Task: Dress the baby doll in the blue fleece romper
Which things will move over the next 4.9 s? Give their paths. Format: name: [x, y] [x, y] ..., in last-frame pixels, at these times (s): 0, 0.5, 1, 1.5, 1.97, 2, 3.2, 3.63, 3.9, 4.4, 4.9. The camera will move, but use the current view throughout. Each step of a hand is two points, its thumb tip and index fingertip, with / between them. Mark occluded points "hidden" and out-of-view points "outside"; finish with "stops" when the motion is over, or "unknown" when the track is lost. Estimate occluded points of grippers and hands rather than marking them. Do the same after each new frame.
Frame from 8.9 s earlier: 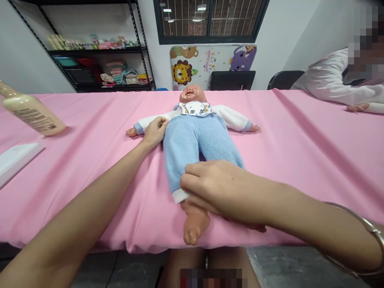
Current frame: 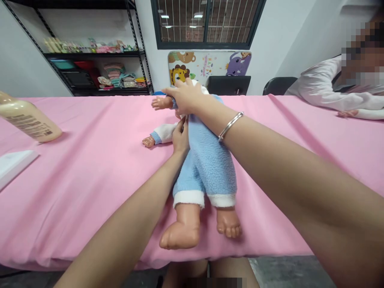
baby doll in white top: [199, 132] [211, 134] [193, 133] [197, 133] [197, 133] [196, 133] [199, 131] [198, 131] [197, 131] [193, 134] [195, 133]
blue fleece romper: [203, 150] [214, 149] [197, 147] [199, 148] [199, 147] [198, 147] [202, 145] [202, 144] [200, 145] [195, 147] [197, 146]
left hand: [193, 124]/[193, 123] [180, 120]/[180, 121] [163, 124]/[161, 119] [165, 129]/[163, 123] [165, 126]/[166, 124] [165, 125]/[166, 124] [166, 116]/[171, 128] [179, 131]/[174, 135] [175, 124]/[171, 129] [173, 130]/[170, 133] [168, 120]/[168, 125]
right hand: [178, 113]/[162, 91] [214, 116]/[225, 103] [231, 109]/[236, 109] [241, 121]/[261, 121] [235, 118]/[240, 112] [229, 118]/[231, 116] [185, 211]/[188, 217] [204, 205]/[203, 216] [153, 229]/[162, 224] [202, 132]/[203, 120] [220, 126]/[220, 137]

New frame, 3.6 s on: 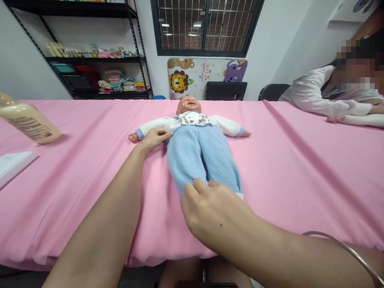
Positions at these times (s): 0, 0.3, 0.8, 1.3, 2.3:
left hand: [176, 134]/[172, 138] [173, 128]/[170, 132] [171, 133]/[169, 136] [167, 124]/[166, 128] [167, 130]/[168, 130]
right hand: [198, 204]/[197, 214] [149, 226]/[158, 222] [198, 135]/[200, 124] [216, 130]/[216, 140] [216, 131]/[215, 139]

